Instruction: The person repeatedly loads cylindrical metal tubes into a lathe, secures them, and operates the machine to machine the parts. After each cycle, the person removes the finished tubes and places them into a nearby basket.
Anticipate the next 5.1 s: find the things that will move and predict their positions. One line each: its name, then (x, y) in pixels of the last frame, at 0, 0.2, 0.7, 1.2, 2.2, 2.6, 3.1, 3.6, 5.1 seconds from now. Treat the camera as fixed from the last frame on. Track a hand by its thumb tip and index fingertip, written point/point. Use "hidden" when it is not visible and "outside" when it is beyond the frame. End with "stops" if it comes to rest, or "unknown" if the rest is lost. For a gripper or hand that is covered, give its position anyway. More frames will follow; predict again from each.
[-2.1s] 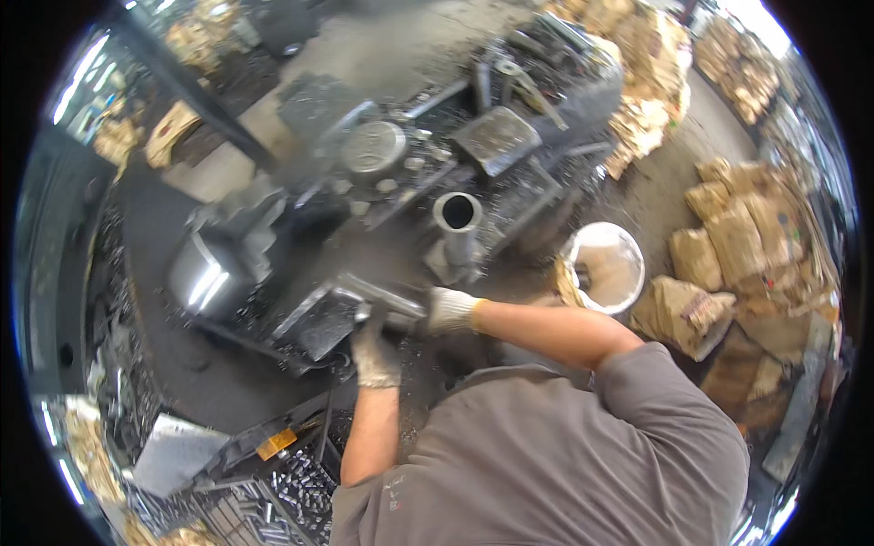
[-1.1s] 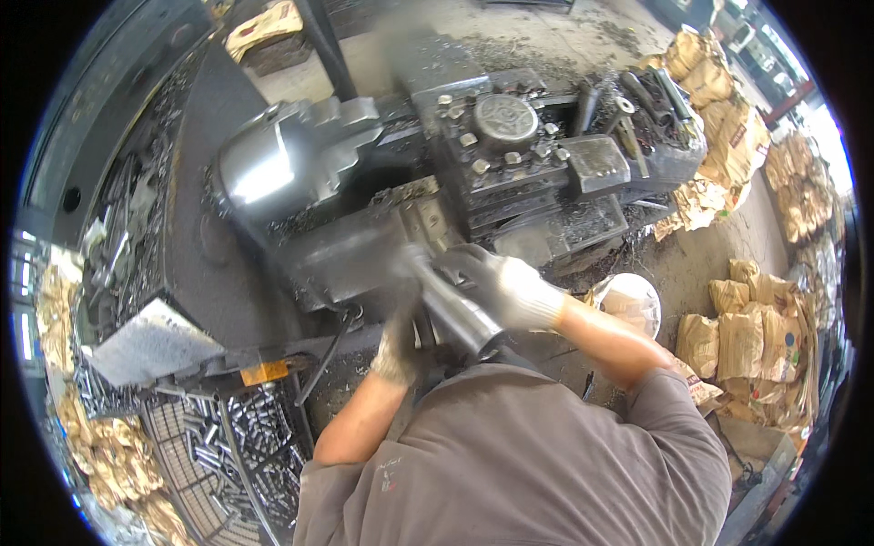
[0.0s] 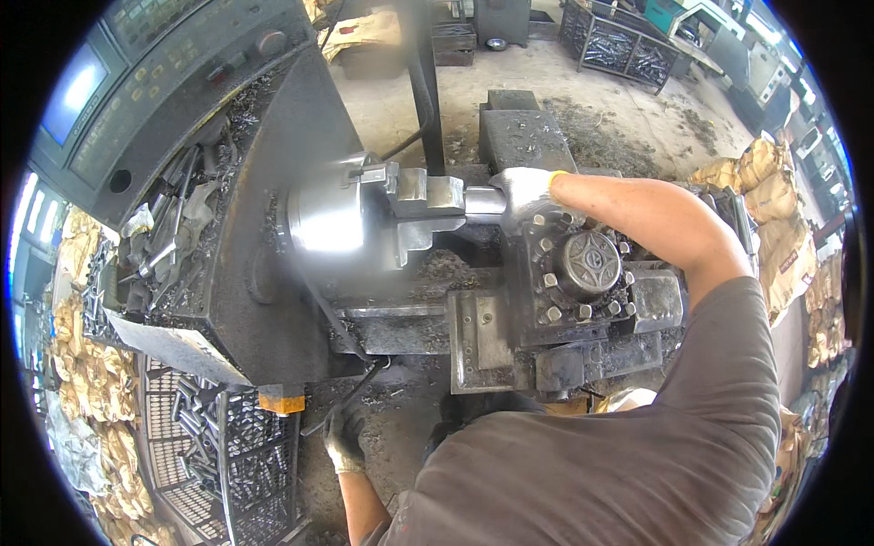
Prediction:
flared steel tube: (478, 203) (473, 203) (455, 205) (469, 211) hidden hidden hidden hidden hidden
flared steel tube: hidden hidden hidden hidden hidden hidden hidden (184, 433) outside
left hand: (336, 410)/(337, 402) (296, 417)/(300, 411) (278, 411)/(289, 418) (251, 348)/(224, 336) outside outside outside (246, 533)/(237, 533) outside
right hand: (515, 229)/(503, 202) (501, 227)/(483, 195) (480, 220)/(468, 191) (600, 338)/(596, 311) (391, 500)/(384, 493) outside outside (205, 444)/(203, 438) outside

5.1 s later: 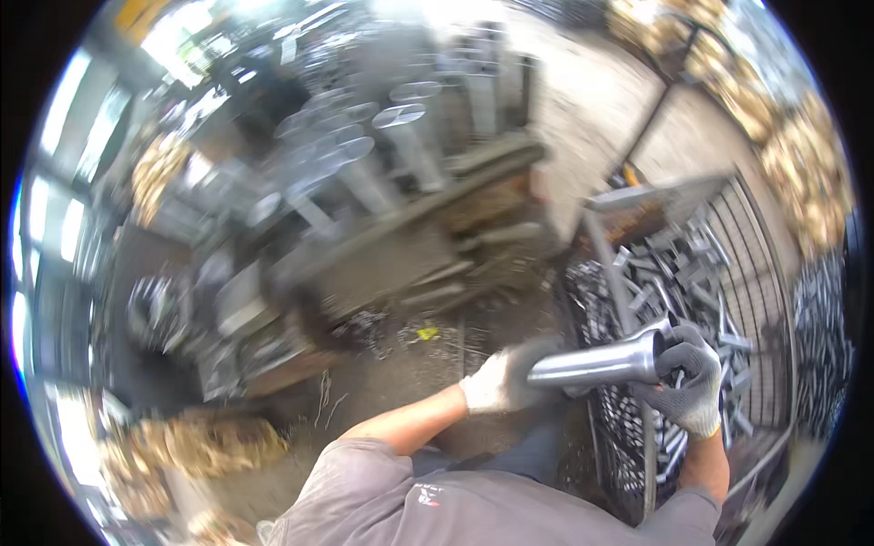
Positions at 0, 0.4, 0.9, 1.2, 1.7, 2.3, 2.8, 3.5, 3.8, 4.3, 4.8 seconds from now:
flared steel tube: (598, 364) (191, 332) (193, 233) (173, 238) stops
flared steel tube: hidden (179, 450) (168, 377) (176, 377) (181, 374) (171, 376) stops
flared steel tube: hidden (169, 311) (169, 311) (169, 311) (169, 311) (169, 311) (177, 305) (186, 298) (185, 297) (163, 407) (207, 415)
steel split sleeve half: hidden hidden hidden hidden hidden hidden hidden hidden hidden (183, 410) (224, 418)
steel split sleeve half: hidden hidden hidden hidden hidden hidden hidden hidden hidden (180, 397) (224, 392)
left hand: (553, 391)/(558, 341) (206, 451)/(188, 446) (191, 373)/(181, 371) (199, 377)/(188, 365) (204, 381)/(189, 356) (179, 361)/(178, 352) (187, 339)/(195, 328) (156, 331)/(140, 326) (158, 331)/(139, 324) (171, 402)/(177, 383) (211, 401)/(218, 396)
right hand: (635, 388)/(657, 369) (187, 304)/(169, 283) (187, 217)/(182, 211) (173, 268)/(169, 249) (191, 301)/(189, 297) (197, 353)/(200, 351) (148, 333)/(144, 330) (197, 308)/(202, 297) (199, 300)/(205, 281) (192, 416)/(175, 384) (229, 426)/(235, 414)

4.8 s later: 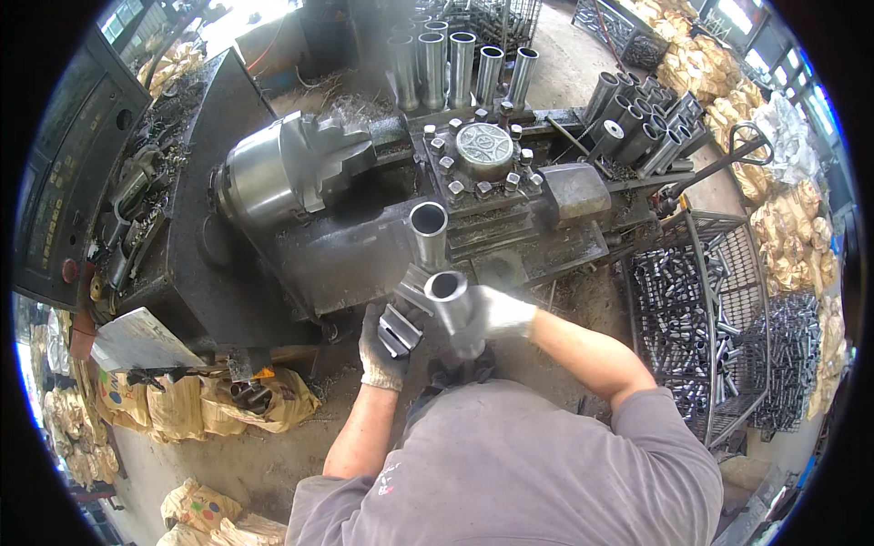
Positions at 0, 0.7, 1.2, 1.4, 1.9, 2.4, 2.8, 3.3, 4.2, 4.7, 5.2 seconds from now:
flared steel tube: (429, 235) (350, 275) (405, 263) (374, 211) (395, 136) (385, 137) (376, 138) (386, 142) (386, 142) hidden hidden
flared steel tube: (455, 314) (526, 247) (526, 247) (526, 247) (526, 247) (526, 247) (526, 247) (526, 247) (515, 253) outside outside
steel split sleeve half: (397, 332) (340, 290) (389, 259) (377, 250) hidden hidden hidden hidden hidden hidden hidden
steel split sleeve half: (415, 289) (421, 285) (407, 249) (400, 228) hidden hidden hidden hidden hidden hidden hidden
left hand: (370, 304)/(394, 296) (301, 266)/(333, 250) (346, 258)/(381, 231) (322, 246)/(357, 203) (332, 343)/(331, 337) (269, 385)/(281, 382) (252, 391)/(265, 393) (134, 277)/(107, 266) (448, 429)/(438, 423) (489, 545)/(485, 544) (637, 500)/(636, 488)
right hand: (461, 335)/(460, 319) (426, 316)/(428, 297) (388, 289)/(404, 267) (388, 270)/(393, 210) (427, 152)/(413, 136) (416, 160)/(399, 140) (395, 157)/(384, 142) (576, 157)/(572, 142) (503, 283)/(502, 256) (452, 543)/(435, 539) outside

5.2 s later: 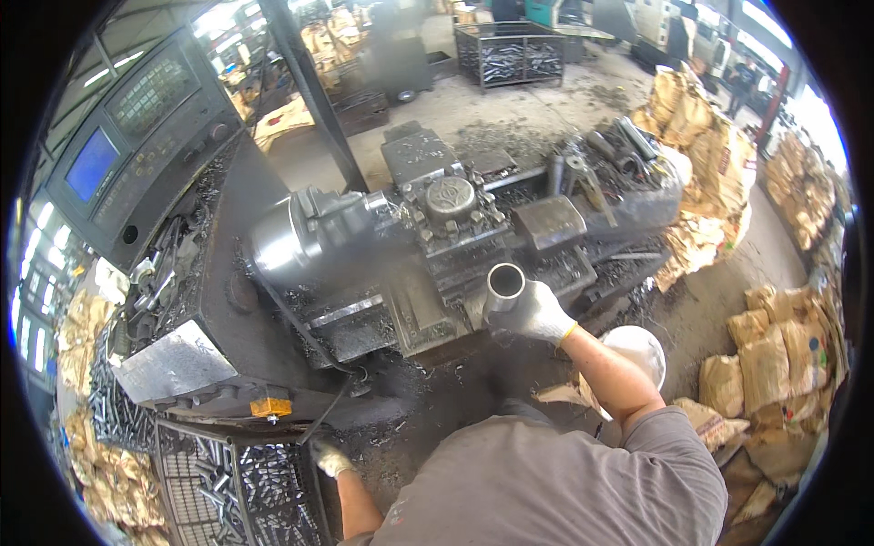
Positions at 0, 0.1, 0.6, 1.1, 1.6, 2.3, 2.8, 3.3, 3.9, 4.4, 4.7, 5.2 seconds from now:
flared steel tube: (374, 209) (374, 209) (374, 209) (374, 209) (363, 205) (443, 106) (357, 292) (534, 367) hidden hidden hidden hidden
flared steel tube: (504, 299) (501, 286) (496, 276) (496, 276) (496, 276) (496, 276) (496, 276) (496, 276) (501, 282) (366, 340) (395, 297) (367, 170)
steel split sleeve half: hidden hidden hidden hidden hidden (445, 128) (387, 318) (384, 357) (424, 356) (359, 350) (390, 297) (379, 179)
steel split sleeve half: hidden hidden hidden hidden hidden (461, 123) (394, 300) (428, 320) (426, 312) (424, 306) (406, 290) (373, 164)
left hand: (316, 435)/(318, 439) (285, 441)/(284, 448) (281, 425)/(287, 424) (335, 349)/(314, 339) (301, 226)/(285, 200) (300, 227)/(283, 198) (384, 304)/(381, 285) (367, 328)/(391, 330) (402, 324)/(433, 331) (345, 313)/(367, 315) (375, 287)/(395, 280) (381, 270)/(373, 256)
right hand: (492, 319)/(499, 296) (492, 312)/(497, 287) (428, 205)/(424, 189) (404, 155)/(406, 152) (397, 222)/(391, 212) (449, 143)/(461, 119) (405, 327)/(404, 264) (556, 404)/(555, 398) (494, 306)/(506, 283) (422, 319)/(429, 307) (390, 320)/(406, 308) (408, 165)/(383, 144)

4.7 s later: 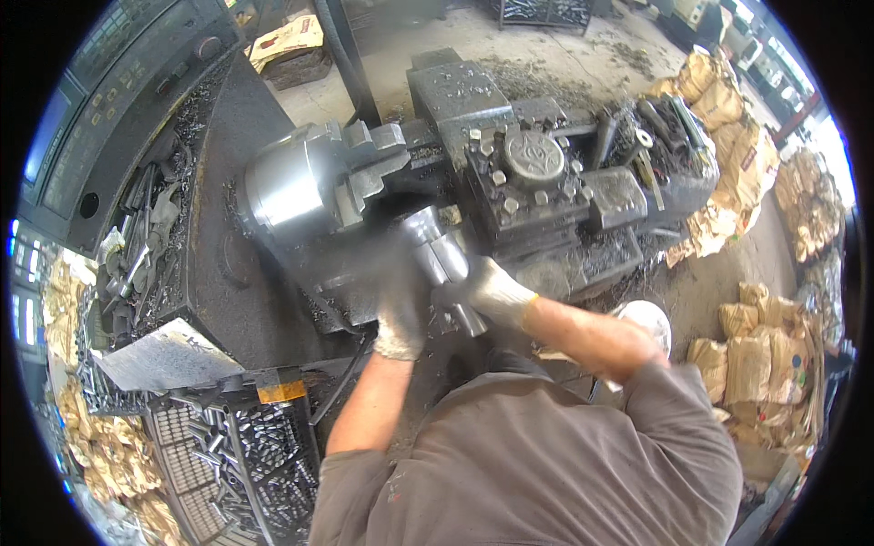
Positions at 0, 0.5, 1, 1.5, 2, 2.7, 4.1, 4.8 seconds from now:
flared steel tube: (444, 270) (415, 103) (410, 152) (405, 148) (409, 147) (409, 147) hidden hidden
steel split sleeve half: (429, 265) (425, 114) hidden hidden hidden hidden hidden hidden
steel split sleeve half: (449, 257) (420, 94) hidden hidden hidden hidden hidden hidden
left hand: (412, 252)/(431, 240) (410, 224)/(399, 206) (318, 407)/(324, 401) (282, 409)/(293, 409) (212, 272)/(184, 253) (371, 312)/(363, 311) (703, 483)/(704, 474) (622, 515)/(622, 512)
right hand: (435, 298)/(446, 277) (466, 102)/(434, 70) (433, 173)/(418, 152) (431, 155)/(416, 127) (519, 284)/(511, 263) (500, 347)/(486, 330) outside outside

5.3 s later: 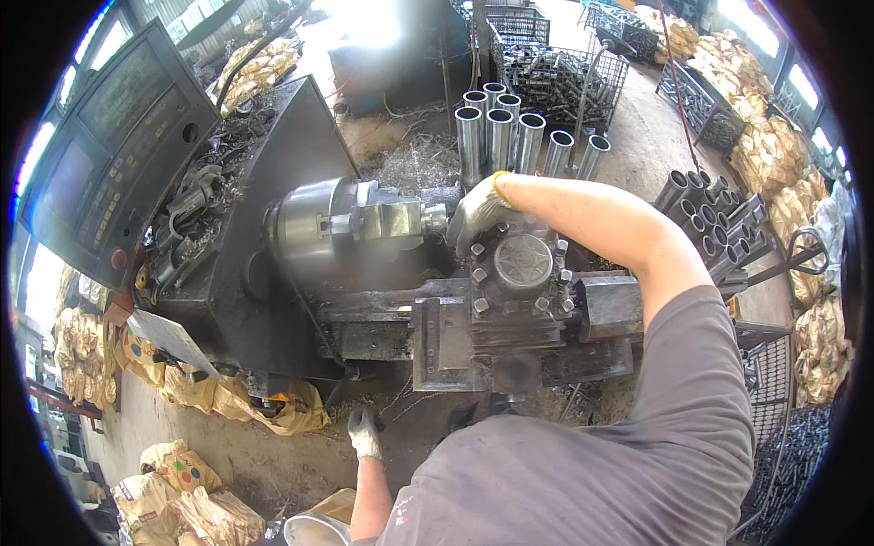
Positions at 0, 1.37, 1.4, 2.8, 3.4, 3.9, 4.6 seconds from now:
left hand: (366, 412)/(370, 413) (342, 248)/(315, 200) (343, 243)/(317, 195) (336, 221)/(327, 180) (452, 286)/(423, 261) (452, 275)/(459, 254) (318, 157)/(314, 136)
right hand: (459, 249)/(442, 249) (595, 66)/(590, 60) (610, 59)/(605, 51) (432, 235)/(437, 223) (477, 210)/(477, 201) (495, 226)/(485, 225) (434, 219)/(438, 208)

